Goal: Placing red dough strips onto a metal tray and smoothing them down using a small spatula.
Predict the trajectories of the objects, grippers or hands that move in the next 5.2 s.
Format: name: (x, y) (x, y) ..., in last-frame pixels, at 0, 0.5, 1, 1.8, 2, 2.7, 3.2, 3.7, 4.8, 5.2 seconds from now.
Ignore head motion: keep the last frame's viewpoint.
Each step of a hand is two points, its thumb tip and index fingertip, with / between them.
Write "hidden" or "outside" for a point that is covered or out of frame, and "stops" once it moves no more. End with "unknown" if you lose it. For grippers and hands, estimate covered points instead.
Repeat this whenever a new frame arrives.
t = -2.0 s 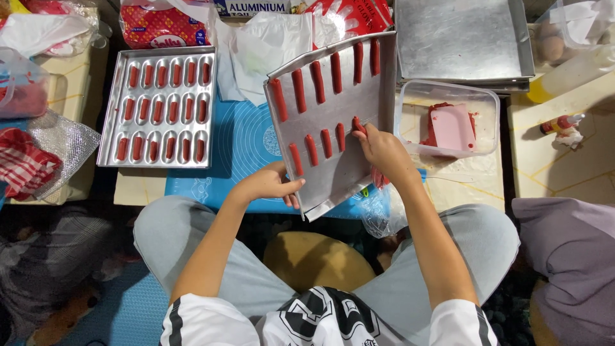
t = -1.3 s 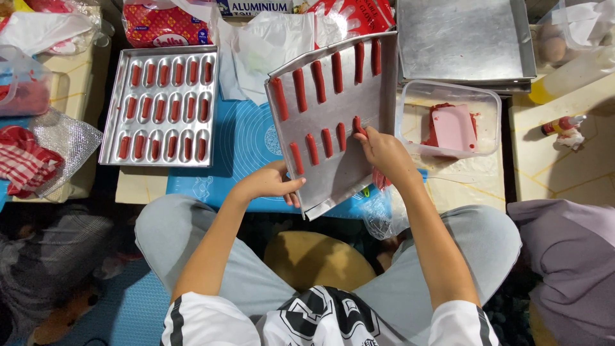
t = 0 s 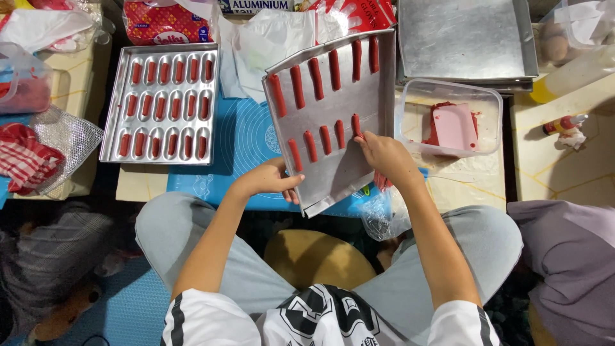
flat metal baking tray with red dough strips: (332, 117) (332, 117) (331, 118) (332, 118) (330, 117) (319, 128) (321, 130) (286, 74) (283, 76) (285, 83)
clear piping bag of red dough: (381, 177) (381, 178) (381, 179) (382, 179) (382, 179) (387, 177) (369, 181) (366, 185) (320, 172) (320, 172)
left hand: (297, 177)/(305, 166) (297, 178)/(305, 166) (297, 178)/(304, 166) (296, 176)/(304, 162) (297, 174)/(304, 160) (294, 153)/(289, 142) (286, 146)/(283, 138) (257, 115)/(253, 102) (247, 98)/(235, 89) (299, 162)/(301, 155)
right hand: (362, 139)/(366, 147) (361, 141)/(367, 148) (360, 144)/(366, 153) (360, 145)/(368, 157) (363, 154)/(372, 158) (384, 152)/(380, 147) (374, 143)/(373, 151) (371, 145)/(371, 160) (378, 150)/(375, 142) (378, 148)/(373, 143)

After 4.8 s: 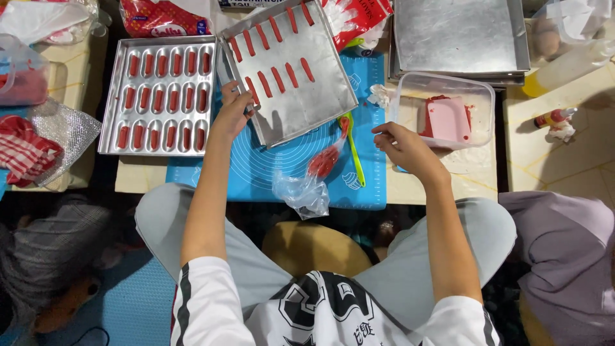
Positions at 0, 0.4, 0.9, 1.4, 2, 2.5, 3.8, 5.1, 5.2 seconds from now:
pink plastic dough scraper: (448, 119) (448, 119) (448, 119) (448, 119) (448, 119) (444, 119) (337, 159) (324, 178) (325, 179)
left hand: (250, 92)/(237, 83) (301, 153)/(303, 146) (295, 217)/(305, 210) (271, 210)/(291, 187) (293, 219)/(300, 179) (334, 204)/(340, 174) (315, 198)/(311, 172) (342, 193)/(336, 206) (342, 198)/(336, 208)
right hand: (379, 140)/(375, 133) (379, 138)/(374, 134) (349, 158)/(338, 140) (404, 154)/(402, 146) (384, 160)/(381, 153) (452, 124)/(474, 105) (352, 159)/(346, 142) (342, 177)/(333, 177) (337, 181)/(332, 180)

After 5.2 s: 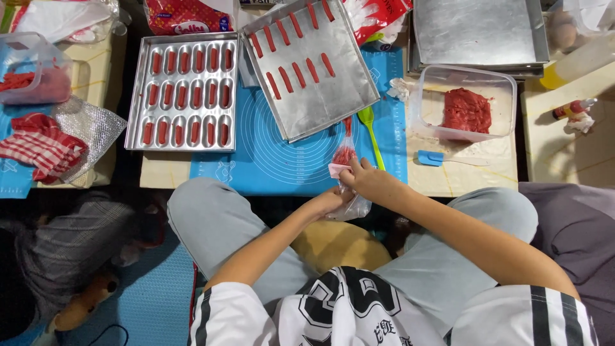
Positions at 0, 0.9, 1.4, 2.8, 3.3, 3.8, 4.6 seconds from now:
flat metal baking tray with red dough strips: (308, 65) (308, 65) (308, 65) (308, 65) (308, 65) (308, 65) (326, 61)
clear piping bag of red dough: (344, 161) (339, 160) (335, 166) (339, 169) (349, 175) (378, 162) (402, 155)
pink plastic dough scraper: (341, 172) (331, 164) (326, 162) (432, 87) (441, 111) stops
left hand: (357, 190)/(351, 201) (348, 196)/(336, 209) (343, 205)/(342, 214) (351, 205)/(352, 205) (360, 202)/(359, 203) (361, 206)/(354, 191) (294, 86)/(296, 94)
right hand: (353, 174)/(348, 173) (343, 167)/(336, 165) (340, 167)/(332, 164) (454, 96)/(448, 87) (392, 153)/(380, 167) (392, 138)/(381, 135) (426, 117)/(397, 122)

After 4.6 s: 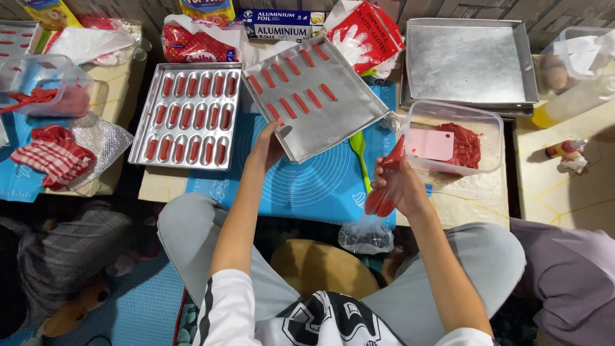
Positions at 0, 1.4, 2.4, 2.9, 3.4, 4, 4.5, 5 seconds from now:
flat metal baking tray with red dough strips: (313, 96) (322, 132) (327, 132) (326, 131) (325, 130) (324, 127) stops
left hand: (281, 118)/(285, 125) (293, 178)/(292, 164) (296, 181)/(295, 164) (295, 180)/(293, 163) (295, 181)/(294, 162) stops
right hand: (407, 155)/(380, 158) (372, 152)/(386, 150) (371, 148)/(383, 147) (372, 148)/(383, 147) (369, 148)/(382, 150) (366, 148)/(380, 151) (368, 150)/(379, 153) (369, 154)/(376, 153)

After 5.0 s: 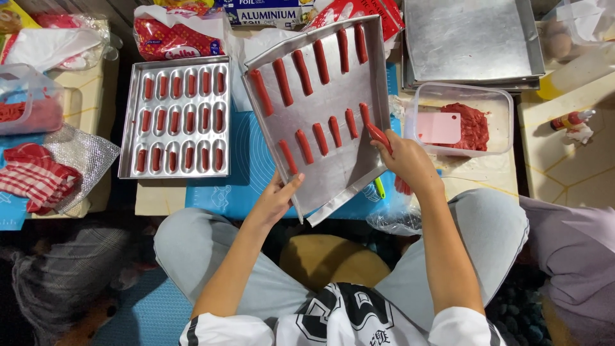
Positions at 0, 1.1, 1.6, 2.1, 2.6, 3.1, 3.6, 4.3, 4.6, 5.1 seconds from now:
flat metal baking tray with red dough strips: (322, 116) (300, 108) (270, 84) (248, 71) (234, 76) (228, 75) (229, 77) (224, 76) (225, 74) (217, 75)
clear piping bag of red dough: (399, 173) (396, 176) (365, 175) (318, 174) (310, 173) (308, 172) (308, 174) stops
left hand: (299, 177)/(294, 154) (285, 165)/(281, 148) (264, 141)/(263, 127) (248, 138)/(247, 125) (245, 141)/(243, 127) (244, 143)/(240, 128) (245, 144)/(240, 127) (243, 142)/(237, 125) (244, 143)/(237, 125) (237, 139)/(231, 122)
right hand: (377, 145)/(383, 143) (371, 149)/(378, 147) (340, 142)/(338, 157) (279, 157)/(295, 153) (271, 160)/(287, 151) (270, 161)/(283, 150) (273, 163)/(283, 152) (274, 165)/(281, 157) stops

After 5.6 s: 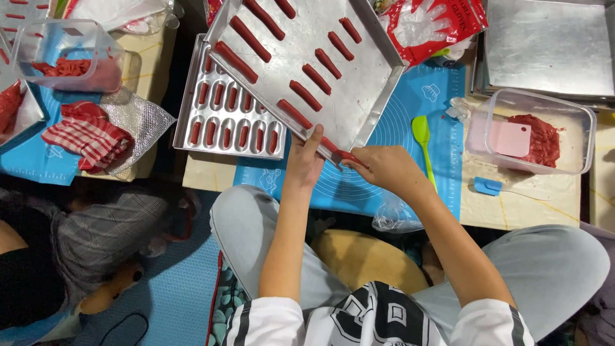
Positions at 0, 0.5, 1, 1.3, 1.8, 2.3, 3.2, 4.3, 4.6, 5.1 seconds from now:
flat metal baking tray with red dough strips: (307, 58) (309, 59) (310, 57) (320, 62) (325, 65) (324, 65) stops
clear piping bag of red dough: (384, 179) (386, 179) (401, 181) (400, 165) (383, 169) (382, 168) (386, 172) (393, 177) (398, 175) (408, 158)
right hand: (349, 162)/(354, 159) (350, 162)/(356, 162) (369, 166)/(375, 170) (374, 133)/(379, 142) (351, 137)/(361, 141) (352, 139)/(360, 142) (356, 145)/(362, 149) (353, 153)/(371, 169) (369, 155)/(375, 157) (401, 123)/(405, 113)

